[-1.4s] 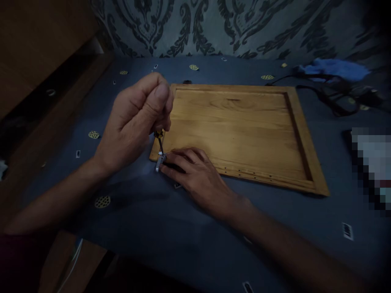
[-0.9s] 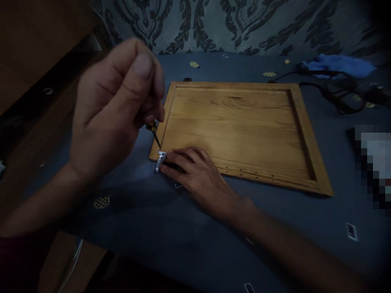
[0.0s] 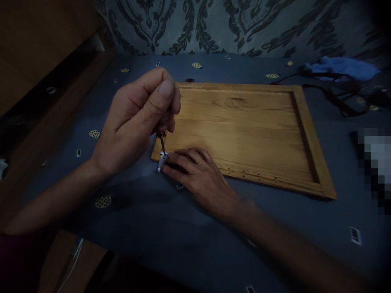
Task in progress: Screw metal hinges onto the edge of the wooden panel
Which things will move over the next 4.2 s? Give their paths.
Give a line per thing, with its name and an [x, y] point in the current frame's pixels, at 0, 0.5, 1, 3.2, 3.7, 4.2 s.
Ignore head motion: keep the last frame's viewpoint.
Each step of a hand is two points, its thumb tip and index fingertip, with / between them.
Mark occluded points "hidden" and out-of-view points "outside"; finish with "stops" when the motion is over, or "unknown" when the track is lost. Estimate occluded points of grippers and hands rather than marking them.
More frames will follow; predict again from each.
yellow and black screwdriver: [161, 136] [161, 136] [162, 137] hidden [150, 124] [155, 126]
left hand: [185, 70]/[177, 116] [188, 73]/[177, 117] [193, 79]/[180, 121] unknown

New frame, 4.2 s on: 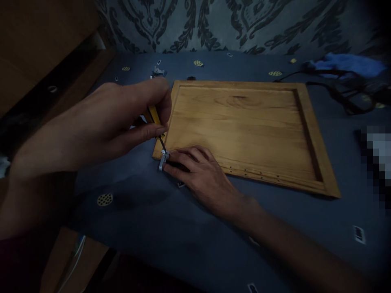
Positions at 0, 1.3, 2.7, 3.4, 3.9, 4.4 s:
left hand: [168, 128]/[166, 124] [173, 126]/[165, 124] [167, 126]/[166, 121] [169, 125]/[160, 120] [170, 121]/[165, 118] [165, 118]/[157, 116]

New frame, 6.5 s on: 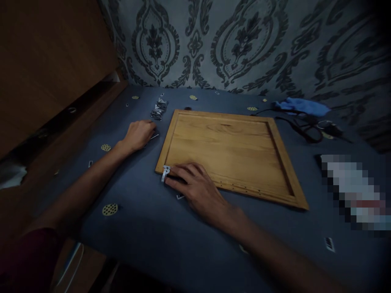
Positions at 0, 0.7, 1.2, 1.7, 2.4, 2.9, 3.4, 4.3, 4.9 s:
yellow and black screwdriver: [148, 140] [148, 140] [148, 140] [148, 140] [148, 140] [148, 140] [148, 140] [148, 140] [138, 145]
left hand: [153, 131]/[154, 131] [153, 128]/[152, 129] [149, 126]/[149, 129] [167, 166]/[163, 173] [167, 168]/[163, 173] [168, 169]/[162, 173] [170, 170]/[163, 174] [170, 167]/[161, 172] [138, 154]/[131, 147]

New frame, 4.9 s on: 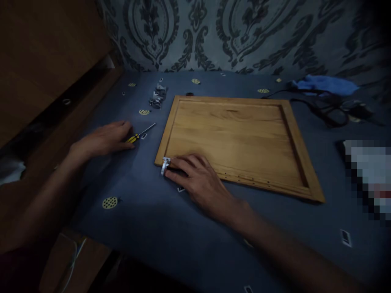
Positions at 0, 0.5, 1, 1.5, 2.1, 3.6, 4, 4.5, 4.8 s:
yellow and black screwdriver: [136, 137] [134, 138] [134, 138] [134, 138] [134, 138] [134, 138] [130, 100] [153, 128] [155, 130]
left hand: [136, 146]/[128, 139] [163, 170]/[165, 153] [166, 173]/[165, 162] [166, 176]/[165, 161] [165, 174]/[165, 161] [135, 142]/[125, 143] [144, 80]/[122, 71] [169, 105]/[166, 106] [173, 108]/[169, 109]

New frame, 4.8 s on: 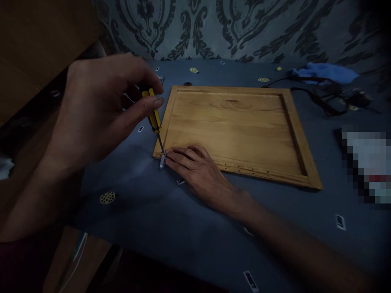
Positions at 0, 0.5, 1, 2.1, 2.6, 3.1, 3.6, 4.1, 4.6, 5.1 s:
yellow and black screwdriver: [153, 118] [155, 121] [155, 122] [157, 124] [132, 123] [131, 122] [137, 126] [137, 127] [139, 128] [148, 124]
left hand: [172, 92]/[168, 96] [179, 102]/[168, 98] [169, 102]/[168, 98] [168, 111]/[167, 103] [139, 115]/[126, 95] [150, 127]/[133, 112] [148, 120]/[134, 111] [149, 124]/[135, 116] [158, 130]/[139, 115] [168, 134]/[149, 116]

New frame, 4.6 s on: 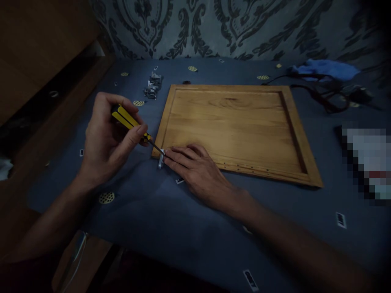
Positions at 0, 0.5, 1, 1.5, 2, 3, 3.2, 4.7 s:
yellow and black screwdriver: [134, 127] [145, 122] [154, 121] [147, 121] [144, 121] [147, 124] stops
left hand: [156, 129]/[136, 113] [165, 132]/[146, 115] [174, 120]/[165, 126] [171, 137]/[156, 113] [161, 126]/[156, 117] [169, 135]/[156, 126] [166, 134]/[158, 125] [164, 133]/[160, 118]

